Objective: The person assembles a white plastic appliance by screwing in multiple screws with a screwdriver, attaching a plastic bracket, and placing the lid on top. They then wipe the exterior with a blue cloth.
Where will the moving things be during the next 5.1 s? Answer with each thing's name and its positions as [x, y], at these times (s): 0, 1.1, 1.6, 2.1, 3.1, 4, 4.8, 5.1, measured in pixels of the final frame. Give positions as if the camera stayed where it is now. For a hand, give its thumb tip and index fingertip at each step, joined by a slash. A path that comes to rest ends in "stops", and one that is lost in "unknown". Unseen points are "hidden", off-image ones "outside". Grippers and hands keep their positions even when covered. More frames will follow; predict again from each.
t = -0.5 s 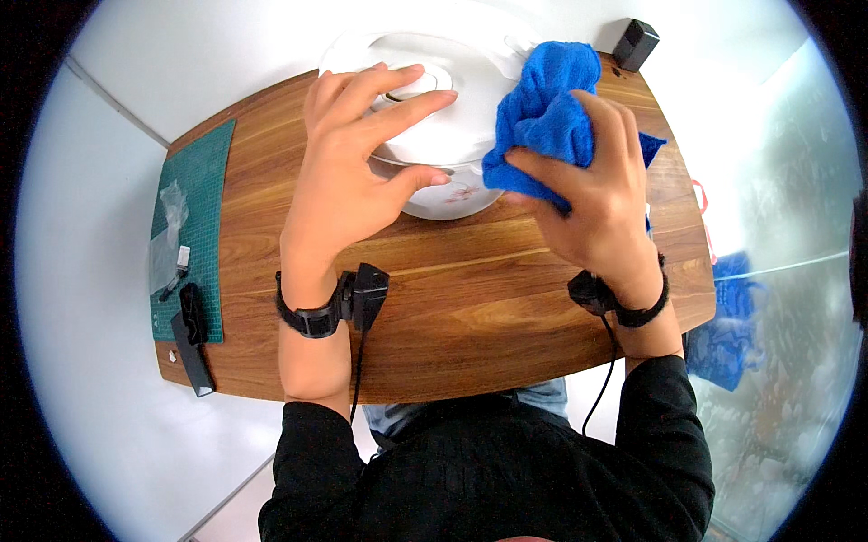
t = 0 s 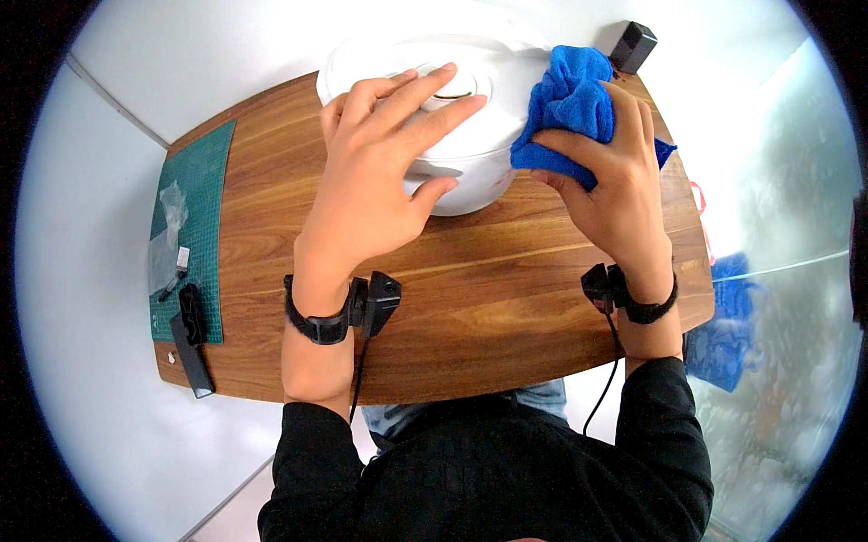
white rice cooker: [434, 115] [454, 105] [456, 105] [460, 104] [458, 105] [454, 92] stops
blue cloth: [570, 112] [571, 104] [552, 115] [531, 114] [527, 122] [559, 115] [546, 126] [544, 118]
left hand: [442, 182]/[479, 108] [409, 160]/[428, 93] [419, 169]/[446, 107] [432, 172]/[457, 93] [429, 166]/[456, 95] [477, 173]/[481, 94] [421, 170]/[435, 107] [434, 175]/[465, 90]
right hand: [542, 175]/[544, 139] [530, 150]/[543, 116] [512, 170]/[516, 127] [499, 175]/[483, 151] [498, 181]/[479, 153] [525, 136]/[536, 86] [521, 162]/[528, 108] [524, 160]/[519, 118]

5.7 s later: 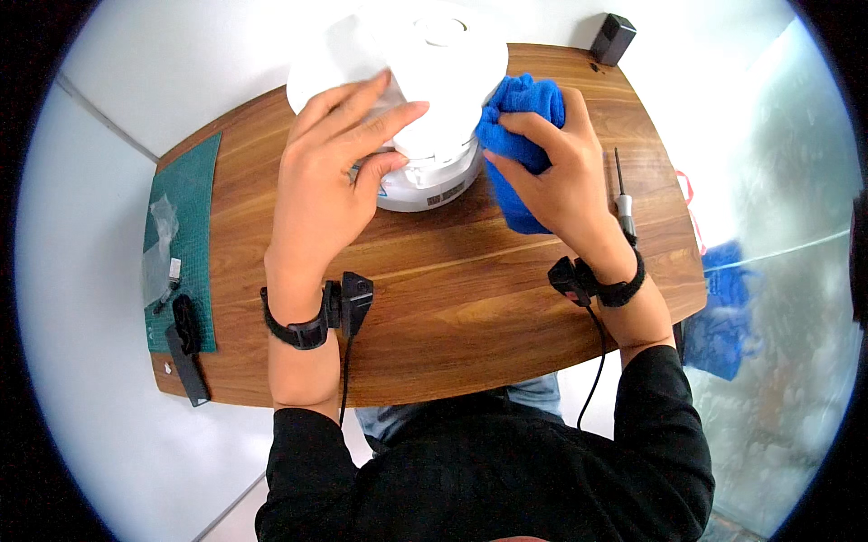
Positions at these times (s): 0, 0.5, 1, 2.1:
blue cloth: [521, 138] [511, 153] [510, 144] [479, 176]
left hand: [397, 153]/[424, 99] [400, 149]/[409, 83] [401, 150]/[411, 83] [422, 145]/[426, 93]
right hand: [497, 157]/[499, 120] [501, 185]/[476, 150] [508, 181]/[478, 145] [467, 207]/[449, 168]

